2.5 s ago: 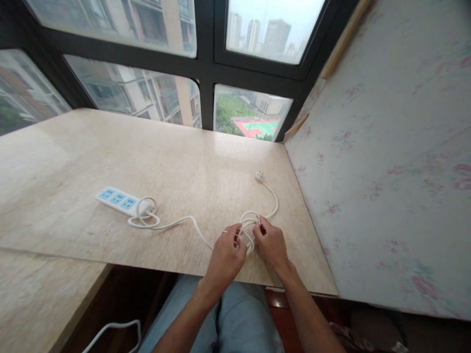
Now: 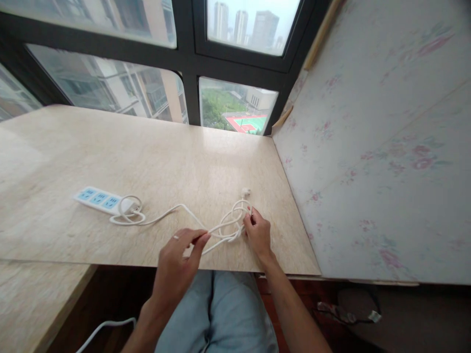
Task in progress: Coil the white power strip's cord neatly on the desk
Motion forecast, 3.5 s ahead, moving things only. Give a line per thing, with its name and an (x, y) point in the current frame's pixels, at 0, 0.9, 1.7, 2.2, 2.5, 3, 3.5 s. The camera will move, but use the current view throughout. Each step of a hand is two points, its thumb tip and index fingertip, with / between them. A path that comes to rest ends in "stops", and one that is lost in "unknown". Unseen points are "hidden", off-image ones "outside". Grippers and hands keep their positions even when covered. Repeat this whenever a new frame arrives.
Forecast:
white power strip with cord and plug: (103, 201) (99, 202) (89, 205) (90, 203) (83, 200) (93, 200) (91, 202)
left hand: (208, 236)/(208, 235) (233, 242)/(227, 253) (116, 209)/(144, 215) (152, 117)/(174, 127) (215, 126)/(230, 138) (244, 172)/(248, 175) (191, 223)/(191, 230)
right hand: (247, 214)/(243, 215) (248, 215)/(245, 209) (251, 211)/(249, 206) (261, 221)/(262, 215) (251, 222)/(253, 209) (239, 196)/(236, 197) (258, 171)/(260, 174)

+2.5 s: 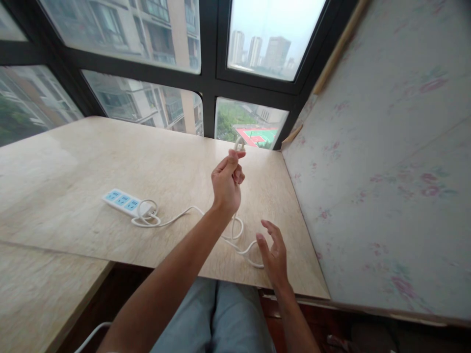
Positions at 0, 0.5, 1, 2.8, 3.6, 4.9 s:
white power strip with cord and plug: (127, 203) (125, 203) (121, 204) (125, 197) (113, 206) (126, 210)
left hand: (234, 146)/(245, 156) (255, 186)/(258, 189) (203, 230)/(203, 236) unknown
right hand: (260, 234)/(261, 222) (248, 207)/(245, 209) (268, 184)/(270, 187) (294, 206)/(296, 205) (226, 226)/(224, 224) (298, 197)/(294, 202)

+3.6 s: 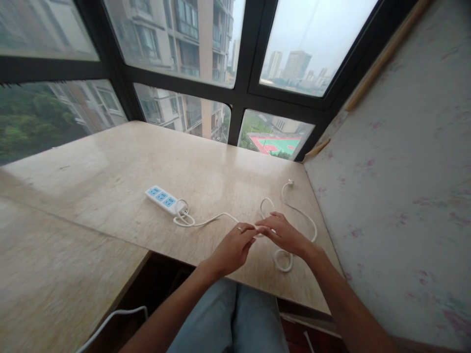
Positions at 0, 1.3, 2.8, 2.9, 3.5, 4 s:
white power strip with cord and plug: (163, 200) (166, 204) (176, 213) (181, 216) (193, 218) (200, 216)
left hand: (253, 238)/(263, 233) (190, 216)/(193, 207) (206, 224)/(207, 224) (206, 224)/(206, 224) (215, 229)/(215, 232) (206, 232)/(208, 228)
right hand: (257, 230)/(253, 228) (324, 210)/(320, 216) (230, 225)/(226, 228) (235, 227)/(230, 229) (226, 244)/(225, 241) (230, 230)/(231, 234)

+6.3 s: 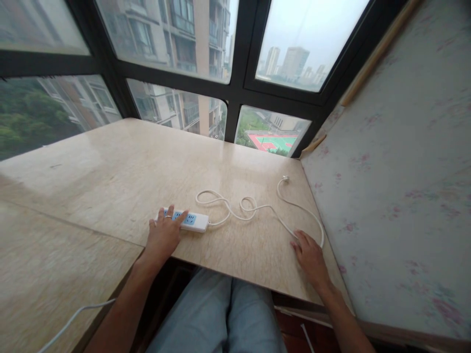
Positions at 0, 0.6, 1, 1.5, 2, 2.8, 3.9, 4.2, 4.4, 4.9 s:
white power strip with cord and plug: (183, 220) (182, 215) (190, 202) (188, 205) (186, 206) (183, 200) (192, 197) (204, 199) (205, 201) (222, 205)
left hand: (175, 225)/(185, 211) (222, 229)/(221, 221) (206, 223)/(205, 237) (209, 230)/(205, 238) (211, 234)/(204, 240) (194, 221)/(190, 235) (207, 222)/(212, 217) (207, 218)/(208, 207) (206, 217)/(204, 201) (213, 211)/(219, 200)
right hand: (293, 242)/(291, 232) (298, 244)/(294, 236) (298, 244)/(294, 236) (282, 243)/(279, 232) (222, 244)/(220, 243) (324, 213)/(326, 224) (245, 252)/(234, 248) (242, 246)/(236, 249) (246, 249)/(236, 252) (249, 250)/(237, 255)

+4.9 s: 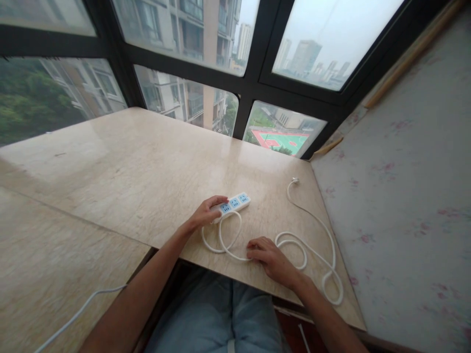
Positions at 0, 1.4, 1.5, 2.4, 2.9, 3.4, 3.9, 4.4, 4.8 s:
white power strip with cord and plug: (232, 206) (234, 205) (235, 204) (245, 200) (240, 202) stops
left hand: (222, 212)/(229, 200) (211, 226)/(209, 218) (211, 224)/(211, 218) (217, 214)/(224, 208) (208, 211)/(215, 205) (204, 204)/(209, 202) (211, 214)/(205, 204) (278, 264)/(270, 231) (263, 266)/(259, 241)
right hand: (259, 256)/(246, 260) (282, 261)/(287, 239) (284, 264)/(287, 240) (287, 229)/(287, 216) (303, 211)/(301, 207) (309, 209)/(307, 210) (345, 212)/(341, 228) (283, 255)/(279, 267) (325, 230)/(324, 225)

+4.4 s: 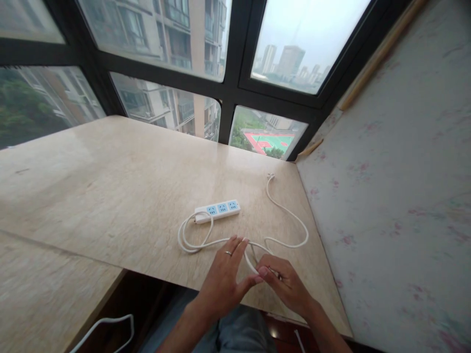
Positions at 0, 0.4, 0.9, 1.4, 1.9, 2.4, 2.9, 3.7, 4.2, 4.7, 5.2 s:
white power strip with cord and plug: (217, 210) (219, 210) (221, 209) (224, 210) (224, 211) (231, 223) (224, 218) stops
left hand: (257, 278)/(249, 243) (243, 282)/(240, 253) (237, 269)/(232, 245) (220, 238)/(217, 227) (220, 233)/(216, 227) (266, 280)/(274, 263) (238, 251)/(243, 243) (250, 240)/(251, 246) (263, 247)/(262, 240) (267, 255)/(255, 232) (272, 265)/(268, 237)
right hand: (261, 268)/(258, 281) (307, 235)/(308, 230) (298, 214)/(294, 212) (360, 240)/(359, 225) (398, 247)/(394, 234) (300, 284)/(307, 245) (284, 259)/(280, 240) (304, 247)/(302, 244) (278, 256)/(279, 256) (263, 253)/(267, 252) (300, 273)/(320, 245)

